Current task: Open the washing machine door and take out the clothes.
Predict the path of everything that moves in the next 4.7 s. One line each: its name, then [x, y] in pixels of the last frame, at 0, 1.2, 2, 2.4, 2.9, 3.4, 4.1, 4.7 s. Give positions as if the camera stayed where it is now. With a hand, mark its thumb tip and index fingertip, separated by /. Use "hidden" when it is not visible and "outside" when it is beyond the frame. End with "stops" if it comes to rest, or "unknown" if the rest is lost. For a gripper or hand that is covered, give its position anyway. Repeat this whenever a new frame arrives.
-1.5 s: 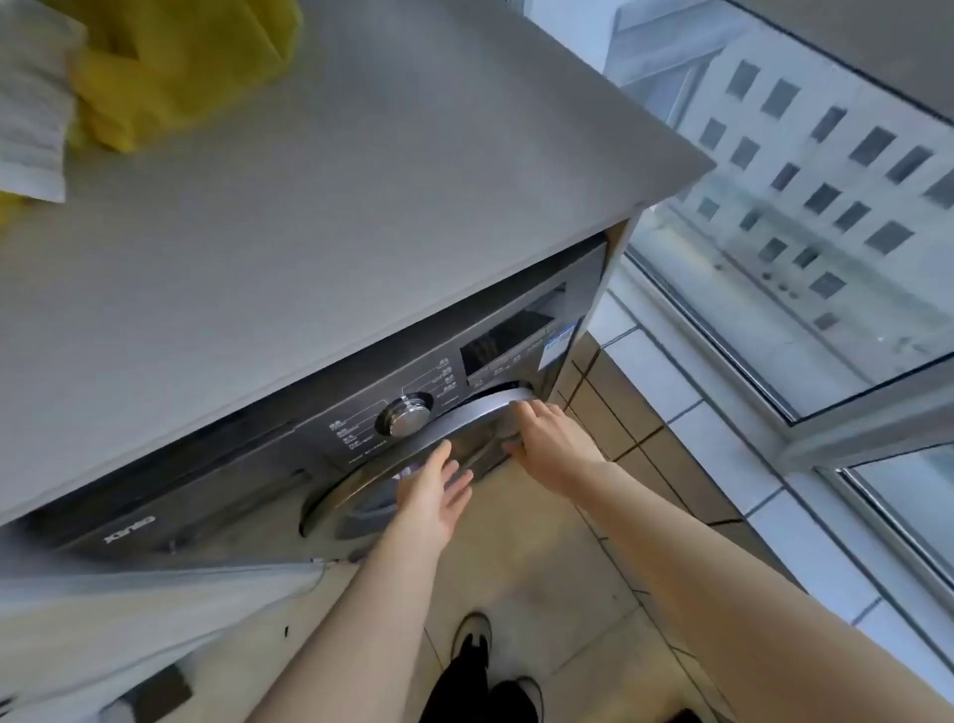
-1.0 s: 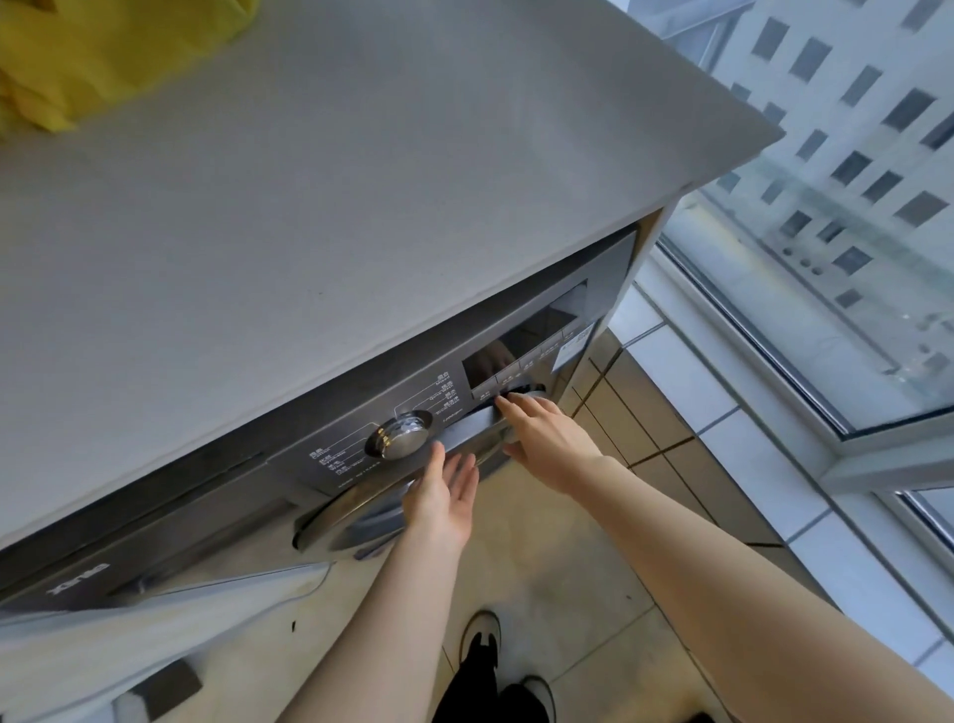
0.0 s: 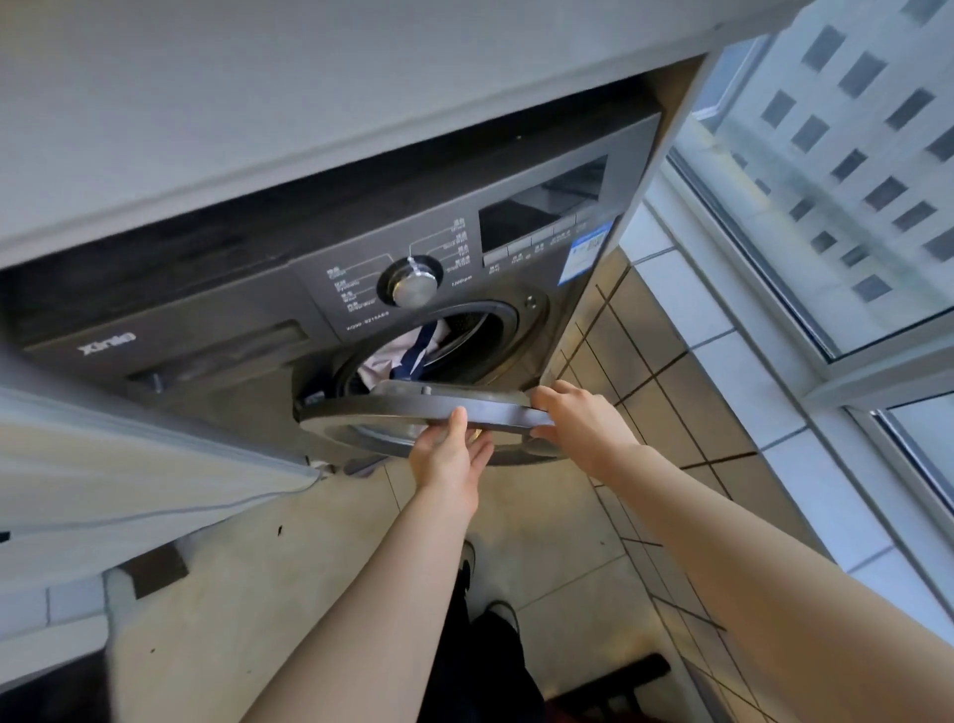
round washing machine door: [432, 425] [339, 596] [283, 610] [292, 530] stops
pink sheet with navy trim: [402, 355] [402, 355] [402, 355] [402, 355] [402, 355] [402, 355] [398, 346] [400, 393]
left hand: [466, 413]/[468, 418] [277, 632]/[283, 611] [160, 659]/[175, 631] [346, 515]/[350, 490] [402, 425]/[389, 389] [404, 384]/[397, 340] [396, 386]/[402, 374] [404, 428]/[373, 408]
right hand: [532, 427]/[536, 403] [314, 712]/[359, 623] [283, 695]/[334, 622] [443, 544]/[466, 505] [458, 420]/[472, 395] [420, 376]/[424, 336] [432, 377]/[425, 377] [442, 464]/[427, 455]

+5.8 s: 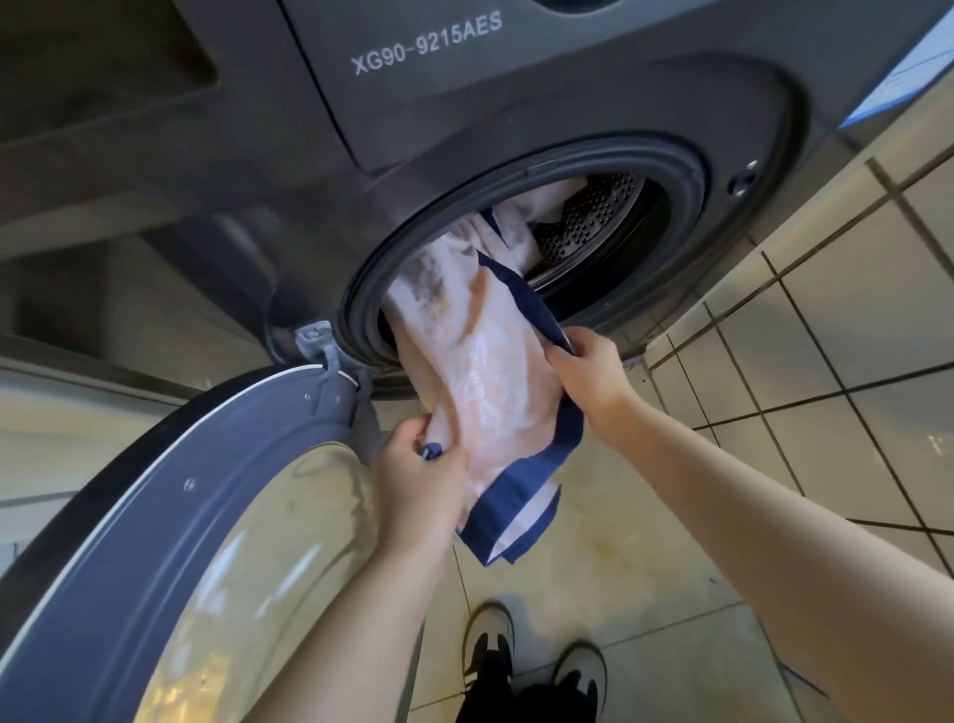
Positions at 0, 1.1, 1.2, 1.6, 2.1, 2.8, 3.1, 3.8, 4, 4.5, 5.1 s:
pink sheet with navy trim: [484, 380] [490, 414] [496, 432] [510, 449] [538, 484] [510, 479] [480, 457] [524, 467] [540, 482] [548, 459] [502, 479]
left hand: [455, 454]/[455, 422] [511, 459]/[483, 443] [526, 474]/[495, 444] [558, 533]/[549, 519] [457, 396]/[460, 436] [564, 501]/[549, 498] [532, 512]/[528, 511] [542, 434]/[554, 459] [535, 402]/[552, 442] [649, 444]/[598, 454] [578, 521]/[494, 459]
right hand: [549, 347]/[539, 343] [565, 425]/[571, 404] [527, 392]/[560, 374] [520, 444]/[532, 404] [573, 483]/[560, 438] [553, 613]/[536, 541] [613, 490]/[604, 425] [717, 643]/[564, 560] [751, 673]/[609, 543] outside/[598, 640] [634, 470]/[530, 414]

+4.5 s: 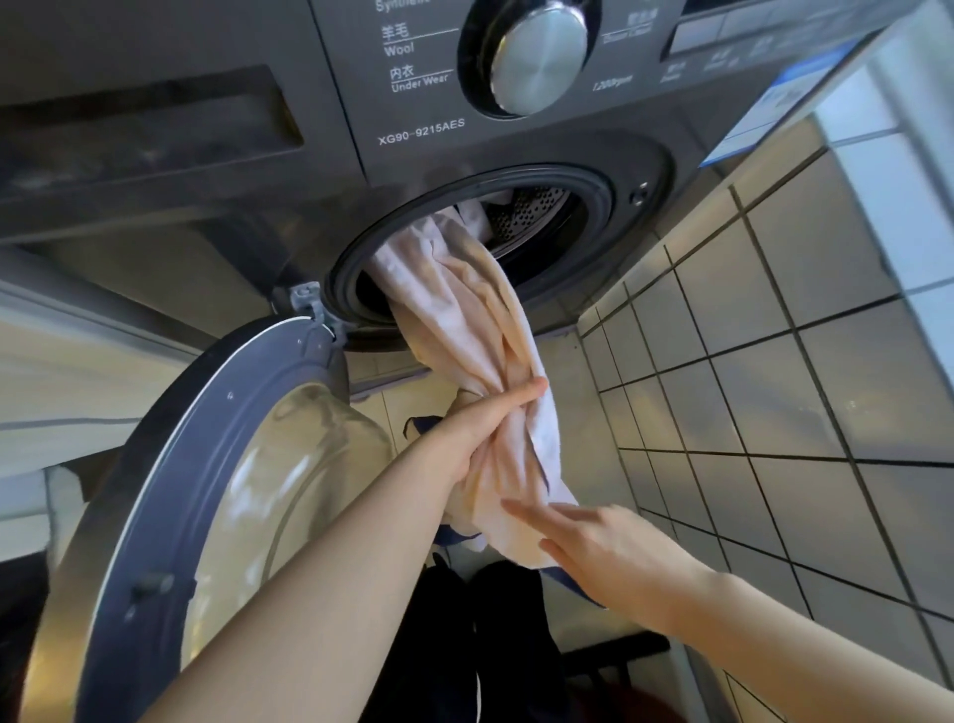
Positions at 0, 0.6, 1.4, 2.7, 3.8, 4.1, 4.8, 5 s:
pink sheet with navy trim: [484, 388] [460, 406] [465, 411] [486, 452] [481, 463] [462, 449] [473, 455] [477, 458]
left hand: [553, 382]/[523, 393] [506, 439]/[446, 397] [450, 477]/[452, 416] [444, 575]/[444, 539] [472, 526]/[444, 490] [515, 468]/[409, 441] [474, 524]/[446, 493] [477, 547]/[452, 525]
right hand: [564, 571]/[511, 508] [546, 402]/[475, 360] [546, 350]/[463, 358] [524, 367]/[498, 375] [523, 397]/[475, 439] [491, 446]/[413, 434] [554, 447]/[442, 438] [521, 425]/[426, 429]

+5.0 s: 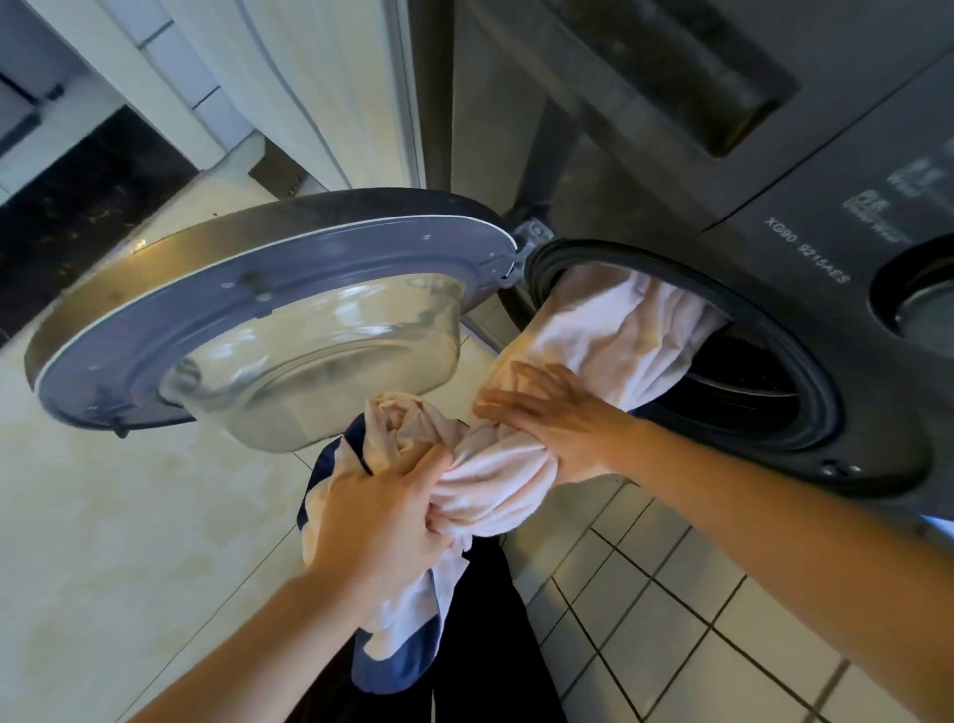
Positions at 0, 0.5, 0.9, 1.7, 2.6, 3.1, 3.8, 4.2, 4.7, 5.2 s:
pink sheet with navy trim: [492, 470] [474, 466] [481, 461] [490, 459] [480, 457] [478, 459] [465, 458] [451, 458] [446, 463] [443, 471]
left hand: [422, 521]/[430, 489] [389, 520]/[399, 483] [414, 499]/[416, 462] [424, 495]/[464, 449] [473, 479]/[479, 400] [471, 467]/[459, 412] [414, 486]/[424, 441] [397, 475]/[405, 435] [394, 461]/[386, 443] [405, 472]/[397, 424]
right hand: [539, 487]/[483, 405] [520, 461]/[486, 410] [566, 444]/[534, 425] [583, 424]/[513, 383] [492, 467]/[491, 419] [456, 488]/[470, 390] [515, 461]/[471, 377] [512, 424]/[504, 404] [581, 437]/[495, 446] [521, 444]/[471, 421]

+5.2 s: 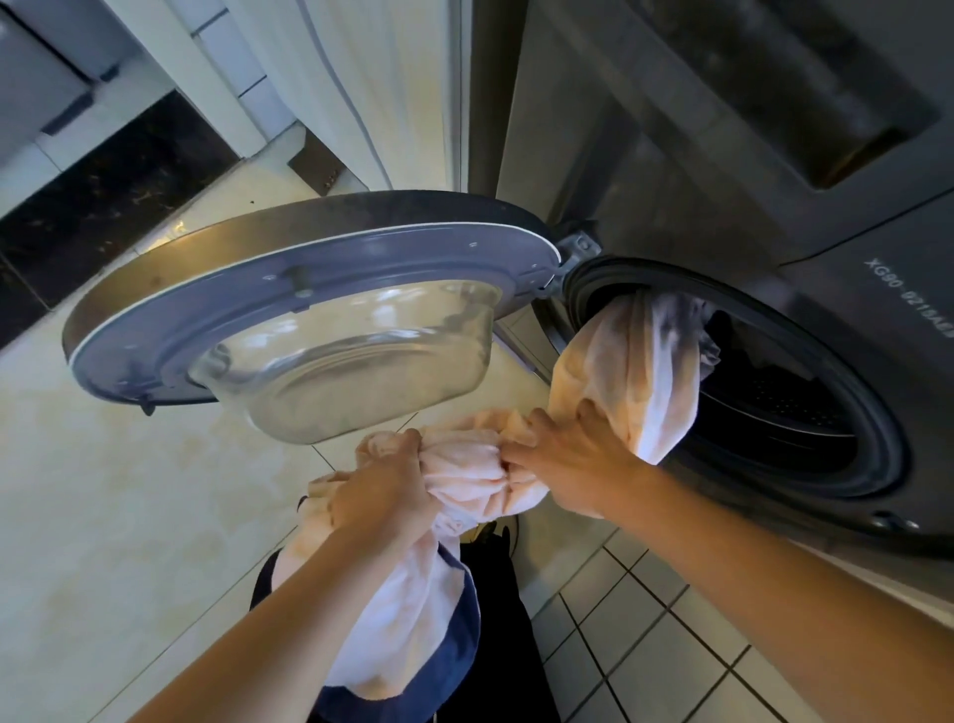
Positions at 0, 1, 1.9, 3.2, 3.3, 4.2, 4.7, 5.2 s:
pink sheet with navy trim: [465, 484] [492, 473] [488, 478] [438, 471] [431, 474] [428, 481] [422, 478] [432, 480]
left hand: [425, 482]/[420, 432] [516, 418]/[438, 444] [450, 453]/[382, 451] [373, 450]/[299, 432] [381, 456]/[307, 436] [403, 469]/[321, 446] [424, 463]/[347, 431] [451, 457]/[355, 451]
right hand: [548, 463]/[497, 436] [502, 476]/[511, 398] [538, 542]/[506, 430] [592, 446]/[594, 354] [591, 457]/[582, 347] [495, 534]/[484, 424] [494, 494]/[476, 439] [477, 498]/[463, 436]

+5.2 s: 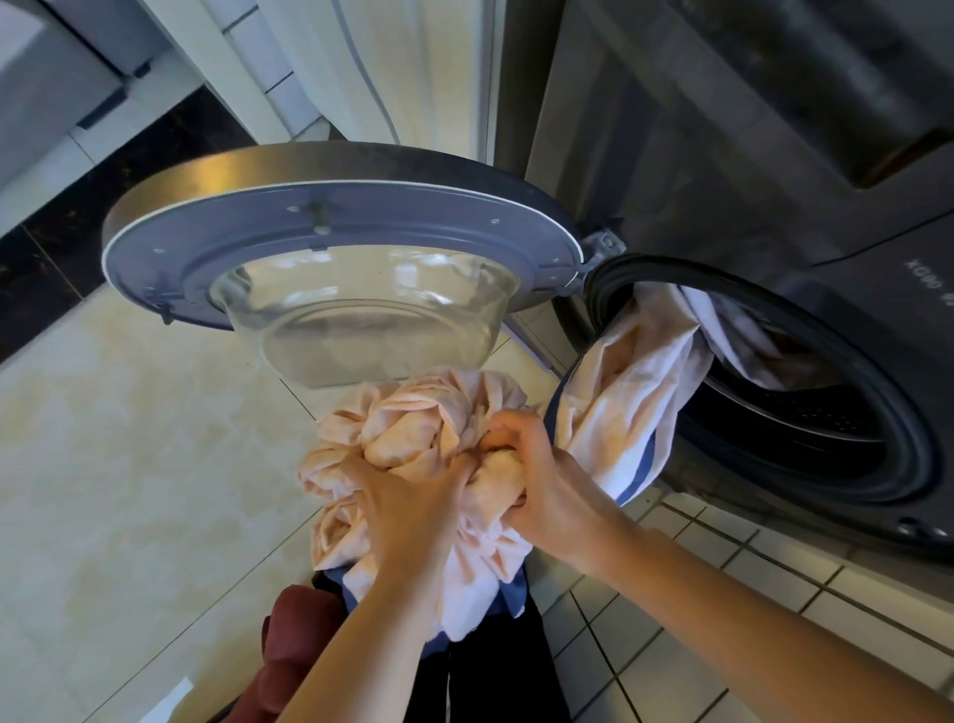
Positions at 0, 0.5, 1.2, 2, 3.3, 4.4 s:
pink sheet with navy trim: [455, 470] [459, 464] [459, 461] [427, 500] outside hidden
left hand: [473, 448]/[380, 440] [454, 449]/[377, 434] [445, 443]/[371, 430] [393, 492]/[288, 478] outside unknown
right hand: [498, 489]/[486, 427] [542, 518]/[519, 397] [610, 457]/[567, 396] [599, 466]/[563, 372] [164, 426]/[91, 234] unknown

